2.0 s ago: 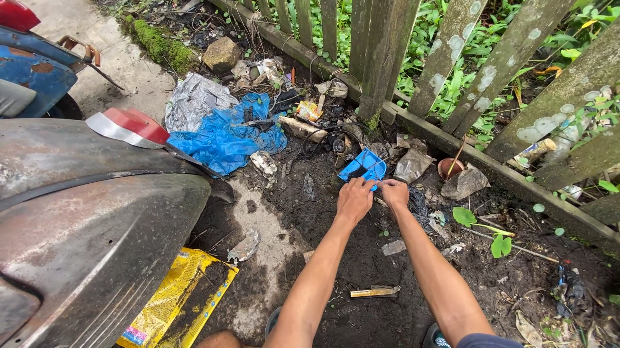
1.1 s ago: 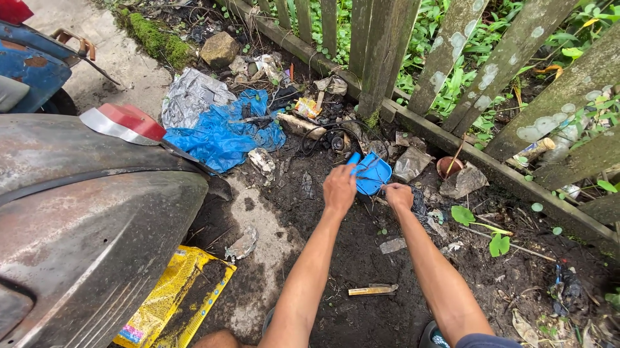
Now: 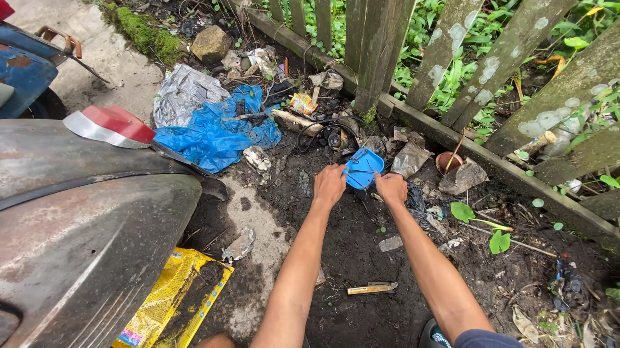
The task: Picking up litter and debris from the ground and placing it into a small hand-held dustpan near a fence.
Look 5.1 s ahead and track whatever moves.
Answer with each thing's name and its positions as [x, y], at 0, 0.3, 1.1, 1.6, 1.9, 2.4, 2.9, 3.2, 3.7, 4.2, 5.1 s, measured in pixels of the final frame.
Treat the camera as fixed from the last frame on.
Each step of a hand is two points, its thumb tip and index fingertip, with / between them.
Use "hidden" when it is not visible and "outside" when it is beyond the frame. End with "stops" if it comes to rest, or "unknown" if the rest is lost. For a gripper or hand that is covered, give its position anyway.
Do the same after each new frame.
small blue dustpan: [364, 168] [366, 168] [371, 158] [385, 142] [384, 138] [343, 152] [347, 168] [364, 149] [332, 150] [303, 177] [293, 158]
small blue hand brush: [346, 169] [352, 165] [349, 162] [333, 163] [330, 161] [303, 151] [307, 136] [305, 137] [267, 142] [249, 151] [227, 147]
left hand: [345, 176]/[347, 171] [355, 181]/[357, 175] [349, 174]/[351, 167] [333, 173]/[334, 167] [329, 172]/[330, 165] [300, 156]/[302, 151] [305, 141]/[310, 136] [303, 141]/[304, 141] [264, 143]/[262, 135] [250, 154]/[251, 148] [226, 145]/[231, 146]
right hand: [374, 176]/[376, 183] [372, 180]/[373, 181] [382, 174]/[384, 170] [395, 165]/[398, 160] [399, 162]/[399, 154] [367, 157]/[364, 153] [367, 170]/[369, 166] [379, 159]/[377, 154] [355, 159]/[348, 153] [324, 178]/[323, 181] [312, 153]/[319, 156]

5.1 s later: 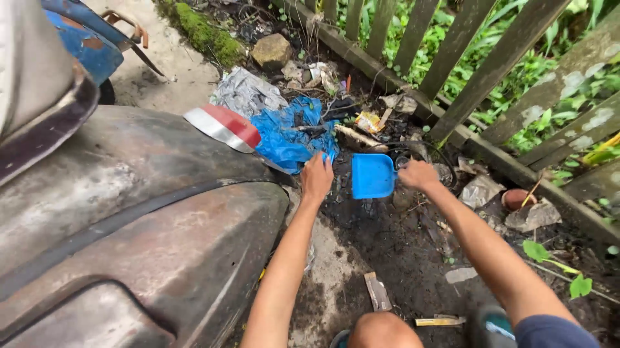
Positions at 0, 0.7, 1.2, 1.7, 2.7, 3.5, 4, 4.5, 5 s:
small blue dustpan: [373, 176] [389, 151] [376, 159] [357, 169] [353, 170] [352, 170] [356, 162] [357, 149] [363, 146]
small blue hand brush: [325, 159] [328, 162] [326, 159] [335, 161] [349, 164] [333, 160] [348, 159] [355, 143] [361, 138]
dirty crumpled white wrapper: [332, 175] [332, 175] [332, 175] [332, 175] [337, 159] [337, 162] [341, 153] [346, 144] [351, 134]
left hand: [326, 156]/[327, 158] [328, 161]/[318, 155] [329, 160]/[319, 155] [322, 163]/[317, 160] [350, 162]/[346, 162] [336, 163]/[335, 162] [349, 162]/[349, 160] [355, 149]/[355, 145] [358, 146]/[359, 142]
right hand: [398, 173]/[400, 177] [415, 137]/[413, 143] [399, 149]/[409, 158] [371, 164]/[370, 159] [368, 166]/[368, 167] [369, 168]/[369, 169] [372, 161]/[372, 162] [373, 149]/[374, 149] [381, 150]/[382, 150]

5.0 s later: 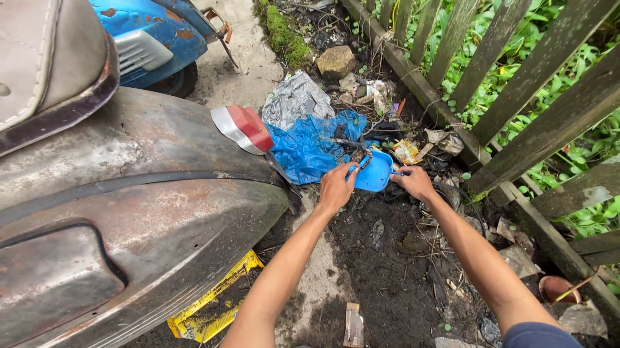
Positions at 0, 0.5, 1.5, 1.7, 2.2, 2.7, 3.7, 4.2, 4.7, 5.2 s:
small blue dustpan: [374, 171] [382, 161] [384, 145] [382, 149] [384, 169] [383, 189] [372, 168] [356, 191] [369, 179] [382, 171]
small blue hand brush: [361, 163] [366, 155] [357, 174] [347, 171] [340, 173] [338, 179] [340, 182] [341, 183] [341, 181] [333, 181]
dirty crumpled white wrapper: [359, 157] [366, 145] [370, 129] [363, 135] [362, 157] [364, 184] stops
left hand: [355, 170]/[359, 166] [360, 164]/[364, 156] [339, 170]/[343, 169] [332, 168]/[334, 165] [330, 166]/[333, 163] [341, 189]/[341, 185] [342, 187]/[341, 189] [342, 185]/[343, 188] [339, 184]/[339, 184] [327, 174]/[329, 176]
right hand: [390, 180]/[393, 180] [398, 167]/[397, 173] [401, 155]/[403, 158] [400, 158]/[402, 161] [403, 171]/[407, 176] [394, 193]/[403, 196] [387, 173]/[387, 173] [370, 189]/[372, 193] [382, 180]/[383, 183] [396, 170]/[393, 168]

